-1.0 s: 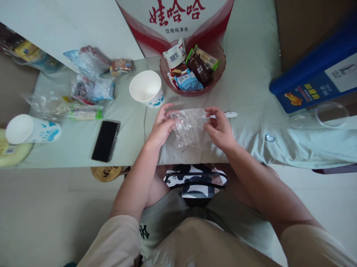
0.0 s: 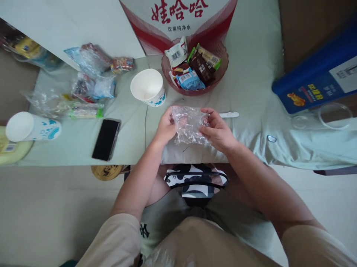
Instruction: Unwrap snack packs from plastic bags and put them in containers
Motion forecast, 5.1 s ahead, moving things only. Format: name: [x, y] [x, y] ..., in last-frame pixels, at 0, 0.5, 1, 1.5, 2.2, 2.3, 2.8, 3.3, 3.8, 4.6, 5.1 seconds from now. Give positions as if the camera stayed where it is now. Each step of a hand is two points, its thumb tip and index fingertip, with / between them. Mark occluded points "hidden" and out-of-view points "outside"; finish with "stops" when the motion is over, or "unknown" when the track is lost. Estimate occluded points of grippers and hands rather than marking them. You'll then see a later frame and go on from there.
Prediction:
small clear plastic bag: [190, 125] [186, 128] [188, 134] [189, 133] [185, 141] [184, 139] [186, 143] [193, 120] [192, 120] [195, 126] [193, 122]
left hand: [189, 118]/[182, 110] [176, 114]/[177, 110] [178, 113]/[183, 115] [183, 116]/[183, 118] [188, 120]/[184, 127] [184, 118]/[182, 124] [191, 124]/[189, 126] [184, 122]/[184, 116] [186, 119]/[181, 117] [176, 116]/[178, 120] [183, 123]/[178, 111]
right hand: [197, 130]/[200, 112] [198, 129]/[198, 114] [197, 125]/[204, 109] [207, 117]/[204, 113] [196, 134]/[194, 122] [197, 136]/[194, 124] [195, 132]/[197, 128] [209, 111]/[214, 116] [209, 112]/[210, 113] [215, 111]/[214, 120] [201, 124]/[205, 115]

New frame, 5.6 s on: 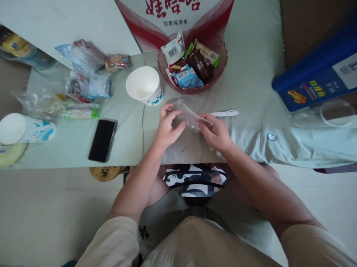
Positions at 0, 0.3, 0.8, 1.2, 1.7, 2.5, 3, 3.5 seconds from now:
small clear plastic bag: [189, 116] [188, 116] [191, 126] [192, 125] [193, 129] [191, 132] [188, 132] [189, 125]
left hand: [184, 123]/[183, 115] [181, 120]/[176, 110] [190, 124]/[195, 126] [189, 128]/[191, 117] [191, 128]/[189, 119] [190, 123]/[189, 127] [193, 126]/[186, 129] [193, 126]/[184, 125]
right hand: [198, 123]/[196, 124] [197, 122]/[192, 123] [194, 124]/[192, 129] [194, 128]/[198, 115] [194, 125]/[197, 116] [193, 132]/[193, 118] [190, 134]/[190, 119] [190, 128]/[194, 120]

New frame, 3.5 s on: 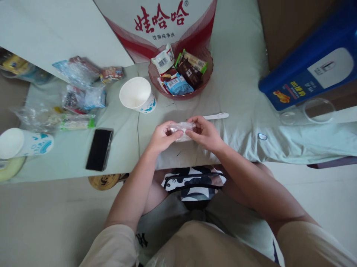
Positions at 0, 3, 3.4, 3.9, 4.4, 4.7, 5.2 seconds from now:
large clear plastic bag: [67, 119] [41, 124] [141, 135] [212, 115] [180, 136] [174, 140] [175, 136]
green-edged biscuit stick packs: [77, 122] [51, 127] [156, 146] [209, 125] [181, 139] [177, 140] [178, 133]
left hand: [185, 131]/[177, 130] [54, 122]/[51, 122] [170, 173]/[166, 157] [191, 136]/[189, 110] [183, 127]/[187, 114] [177, 122]/[184, 118] [175, 119]/[179, 114]
right hand: [183, 133]/[187, 124] [182, 133]/[185, 133] [184, 126]/[183, 126] [210, 106]/[207, 106] [182, 126]/[181, 116] [181, 132]/[177, 128] [194, 124]/[181, 121]

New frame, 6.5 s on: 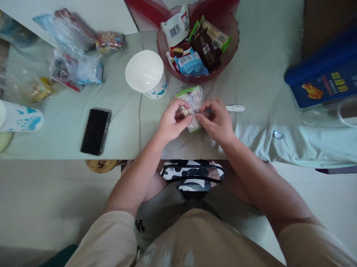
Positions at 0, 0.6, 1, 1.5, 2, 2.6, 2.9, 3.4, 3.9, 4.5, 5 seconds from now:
large clear plastic bag: [190, 107] [188, 104] [185, 104] [182, 104] [171, 97] [164, 97] [175, 102] [191, 121] [187, 115] [194, 114] [191, 125]
green-edged biscuit stick packs: [190, 107] [186, 104] [184, 104] [181, 103] [169, 97] [163, 97] [174, 102] [191, 122] [190, 119] [197, 112] [196, 121]
white utility knife: [231, 108] [218, 105] [201, 106] [197, 111] [193, 116] [201, 119] [216, 111] [211, 103] [219, 102] stops
left hand: [194, 117]/[188, 110] [191, 113]/[178, 93] [186, 115]/[187, 112] [186, 118]/[185, 117] [175, 108]/[171, 109] [166, 105]/[160, 105] [175, 112]/[171, 108] [191, 123]/[183, 106] [180, 108]/[175, 103] [171, 118]/[179, 111] [175, 116]/[168, 133]
right hand: [196, 115]/[198, 112] [216, 109]/[216, 106] [200, 110]/[198, 108] [198, 118]/[195, 114] [192, 122]/[191, 119] [204, 125]/[199, 120] [220, 118]/[214, 111] [217, 106]/[212, 101] [205, 128]/[200, 128] [215, 115]/[211, 107] [216, 133]/[212, 136]

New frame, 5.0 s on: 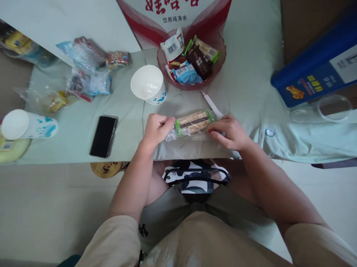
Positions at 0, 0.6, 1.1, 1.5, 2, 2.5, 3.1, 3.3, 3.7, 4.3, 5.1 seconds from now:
large clear plastic bag: [189, 126] [194, 126] [192, 126] [190, 130] [192, 126] [197, 125] [186, 123] [190, 121] [194, 130] [196, 134] [196, 146]
green-edged biscuit stick packs: [193, 122] [195, 121] [197, 118] [194, 122] [197, 120] [209, 122] [210, 126] [229, 118] [254, 50] [209, 68] [214, 57]
left hand: [173, 119]/[168, 134] [185, 146]/[176, 139] [182, 126]/[176, 133] [175, 120]/[171, 123] [174, 112]/[166, 122] [192, 120]/[183, 130] [164, 106]/[158, 118] [162, 105]/[158, 116] [183, 129]/[175, 134] [184, 144]/[174, 144] [184, 160]/[174, 159]
right hand: [211, 133]/[208, 136] [211, 126]/[208, 124] [207, 128]/[202, 129] [197, 136]/[193, 130] [196, 131]/[200, 120] [199, 128]/[205, 113] [214, 131]/[215, 108] [225, 132]/[231, 110] [232, 62]/[236, 51] [214, 68]/[197, 52] [199, 137]/[194, 110]

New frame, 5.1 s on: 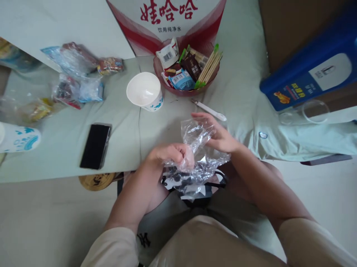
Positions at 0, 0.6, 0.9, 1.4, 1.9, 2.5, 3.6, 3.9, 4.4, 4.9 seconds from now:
large clear plastic bag: [199, 152] [195, 144] [198, 128] [194, 125] [195, 123] [195, 120] [194, 122] [194, 121] [188, 124] [195, 124]
right hand: [200, 142]/[193, 116] [199, 126]/[199, 117] [217, 114]/[224, 112] [225, 109]/[230, 119] [230, 103]/[230, 111] [238, 101]/[236, 101] [232, 105]/[231, 112] [236, 102]/[233, 111] [226, 108]/[223, 109] [228, 107]/[229, 105]

